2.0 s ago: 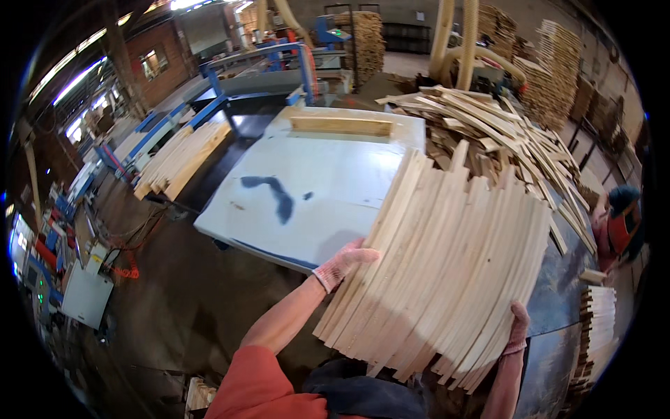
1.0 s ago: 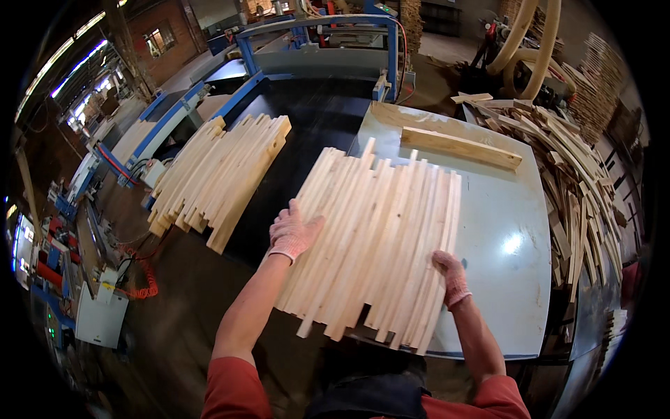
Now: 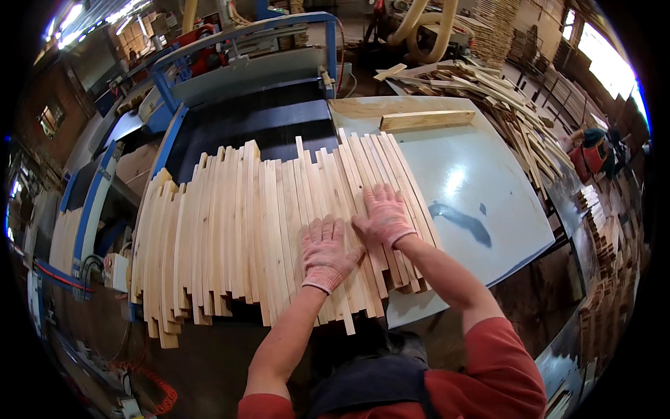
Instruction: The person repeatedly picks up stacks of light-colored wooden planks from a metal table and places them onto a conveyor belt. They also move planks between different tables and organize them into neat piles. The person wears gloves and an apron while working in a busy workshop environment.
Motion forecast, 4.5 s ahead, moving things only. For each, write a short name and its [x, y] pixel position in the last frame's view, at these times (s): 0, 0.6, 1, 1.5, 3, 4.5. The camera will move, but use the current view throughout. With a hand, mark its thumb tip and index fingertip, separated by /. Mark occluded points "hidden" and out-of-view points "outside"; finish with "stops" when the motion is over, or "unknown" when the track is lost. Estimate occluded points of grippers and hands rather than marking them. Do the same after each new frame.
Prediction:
stack of light wooden planks: [340, 225] [321, 233] [314, 238] [321, 236] [322, 136] hidden
small bundle of wooden planks: [389, 204] [420, 212] [410, 203] [423, 208] [431, 241] [442, 306]
left hand: [359, 246]/[336, 217] [353, 253]/[332, 222] [158, 265]/[129, 258] [126, 292]/[111, 286] [406, 270]/[383, 248] [403, 365]/[417, 356]
right hand: [359, 214]/[373, 184] [391, 210]/[401, 187] [378, 213]/[387, 185] [342, 218]/[365, 201] [451, 255]/[454, 252] [415, 387]/[422, 385]

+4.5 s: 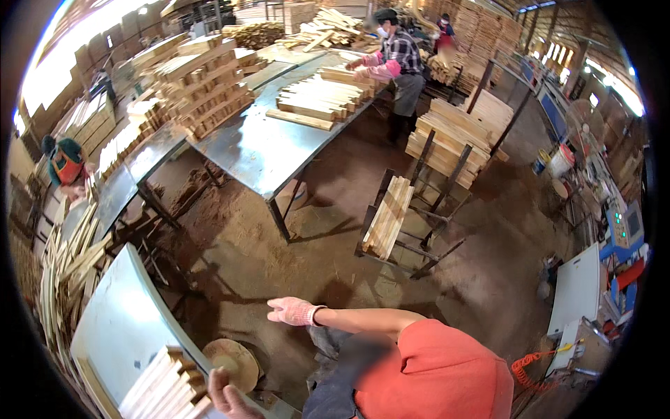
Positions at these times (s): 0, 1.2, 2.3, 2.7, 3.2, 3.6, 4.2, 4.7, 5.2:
pair of wooden boards: [345, 76] [345, 76] [345, 76] [334, 79] [323, 83] [319, 86] [317, 102] [341, 103] [410, 191]
left hand: [228, 385]/[219, 371] [238, 236]/[240, 241] [296, 126]/[292, 133] [300, 117]/[300, 120] [304, 120]/[301, 128] [321, 106]/[322, 114] [326, 128]/[315, 135] [309, 144]/[311, 149] [300, 154]/[299, 159]
right hand: [271, 316]/[271, 303] [324, 198]/[329, 204] [355, 98]/[365, 92] [344, 89]/[351, 82] [330, 95]/[336, 94] [320, 94]/[319, 99] [315, 115]/[317, 119] [352, 116]/[339, 118] [404, 212]/[411, 216]

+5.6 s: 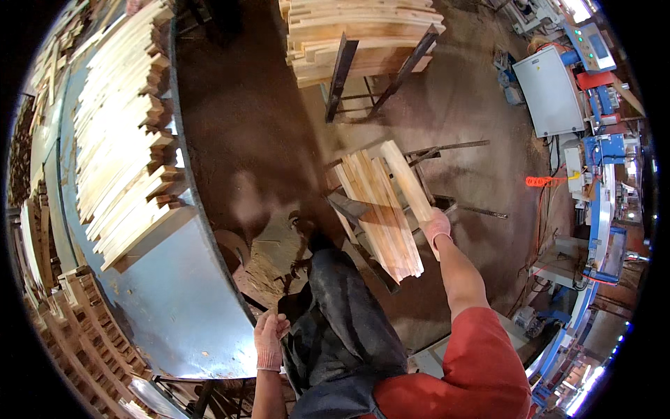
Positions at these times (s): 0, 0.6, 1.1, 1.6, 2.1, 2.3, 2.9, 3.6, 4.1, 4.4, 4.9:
pair of wooden boards: [412, 194] [396, 194] hidden hidden hidden hidden hidden hidden hidden hidden hidden
wide stack of wooden planks: [126, 183] [126, 183] [126, 183] [125, 184] [139, 208] [144, 210] [147, 232] [214, 344] outside outside outside
left hand: [271, 314]/[277, 310] [265, 309]/[268, 304] [218, 315]/[220, 315] [166, 267]/[165, 271] [167, 281]/[165, 285] [171, 275]/[167, 287] [157, 285]/[164, 280] [260, 394]/[255, 382] outside outside outside
right hand: [419, 222]/[426, 214] [388, 178]/[402, 164] [182, 129]/[194, 100] [153, 108]/[166, 82] [134, 121]/[131, 108] [121, 135]/[127, 128] [145, 168]/[153, 169] [170, 282]/[176, 277] outside outside outside

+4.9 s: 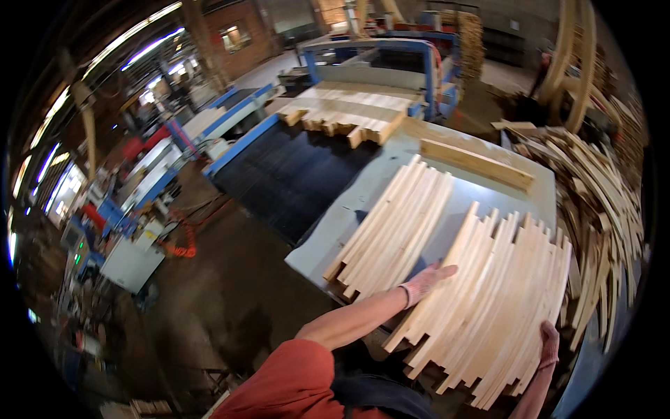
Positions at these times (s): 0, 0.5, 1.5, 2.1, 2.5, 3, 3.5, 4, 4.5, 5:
small bundle of wooden planks: [393, 225] [390, 225] [386, 229] [306, 184] [268, 162] [263, 151] hidden hidden hidden hidden
wide stack of wooden planks: [492, 304] [500, 285] [471, 276] [376, 222] [321, 186] [302, 175] [305, 158] hidden hidden hidden
left hand: [452, 265]/[447, 268] [463, 242]/[447, 210] [378, 215]/[357, 198] [297, 171]/[289, 163] [265, 151]/[257, 145] [258, 147]/[249, 142] [295, 141]/[299, 134] [407, 302]/[422, 302] [506, 413]/[509, 410] unknown
right hand: [548, 324]/[538, 314] [547, 300]/[536, 296] [531, 302]/[527, 299] [436, 232]/[435, 234] [358, 194]/[358, 196] [320, 176]/[330, 185] [287, 208]/[298, 213] [374, 404]/[370, 403] outside unknown

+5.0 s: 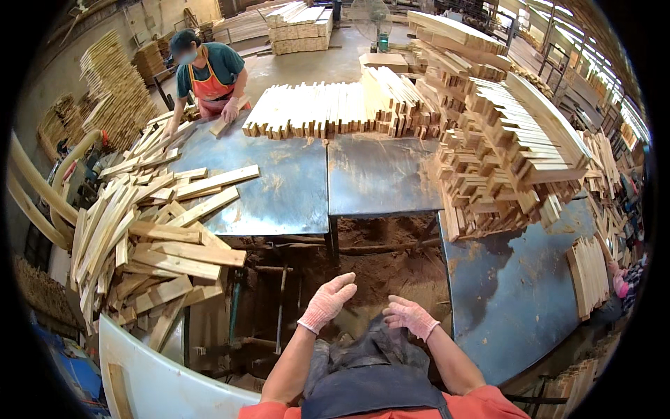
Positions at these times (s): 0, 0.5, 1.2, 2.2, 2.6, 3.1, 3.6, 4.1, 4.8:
stack of pale wooden slats: [330, 109] [330, 109] [328, 108] [327, 115] [324, 154] [327, 186] [335, 193] [331, 219] outside
left hand: [352, 288]/[351, 277] [307, 197]/[296, 198] [303, 137]/[284, 132] [307, 142]/[286, 132] [304, 195]/[276, 182] [277, 214]/[270, 211] [301, 201]/[300, 205] [305, 231]/[299, 232] outside
right hand: [391, 307]/[392, 299] [349, 187]/[364, 178] [343, 134]/[358, 124] [344, 139]/[355, 130] [348, 186]/[359, 177] [380, 191]/[385, 184] [376, 184]/[374, 183] [378, 193]/[367, 202] [253, 351]/[242, 351]

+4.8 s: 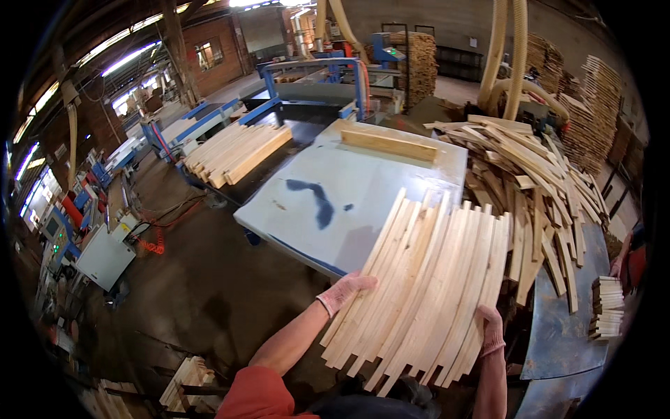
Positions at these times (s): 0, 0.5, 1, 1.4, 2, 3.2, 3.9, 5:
stack of pale wooden slats: [424, 288] [343, 236] [302, 182] [283, 171] [275, 169] [262, 167] [252, 165] [252, 165]
small bundle of pale slats: hidden hidden hidden hidden [298, 172] [272, 242] stops
long wooden plank: hidden hidden hidden hidden [281, 181] [295, 187] [263, 181] [264, 185]
left hand: [376, 280]/[383, 273] [313, 225]/[310, 217] [284, 176]/[270, 162] [273, 171]/[269, 158] [273, 178]/[277, 166] [193, 154]/[186, 147] [176, 250]/[179, 258] [173, 228]/[183, 234]
right hand: [480, 309]/[475, 298] [393, 248]/[398, 241] [325, 186]/[333, 187] [306, 173]/[320, 181] [286, 165]/[300, 156] [290, 179]/[307, 181] [247, 228]/[260, 232] [257, 203]/[264, 210]

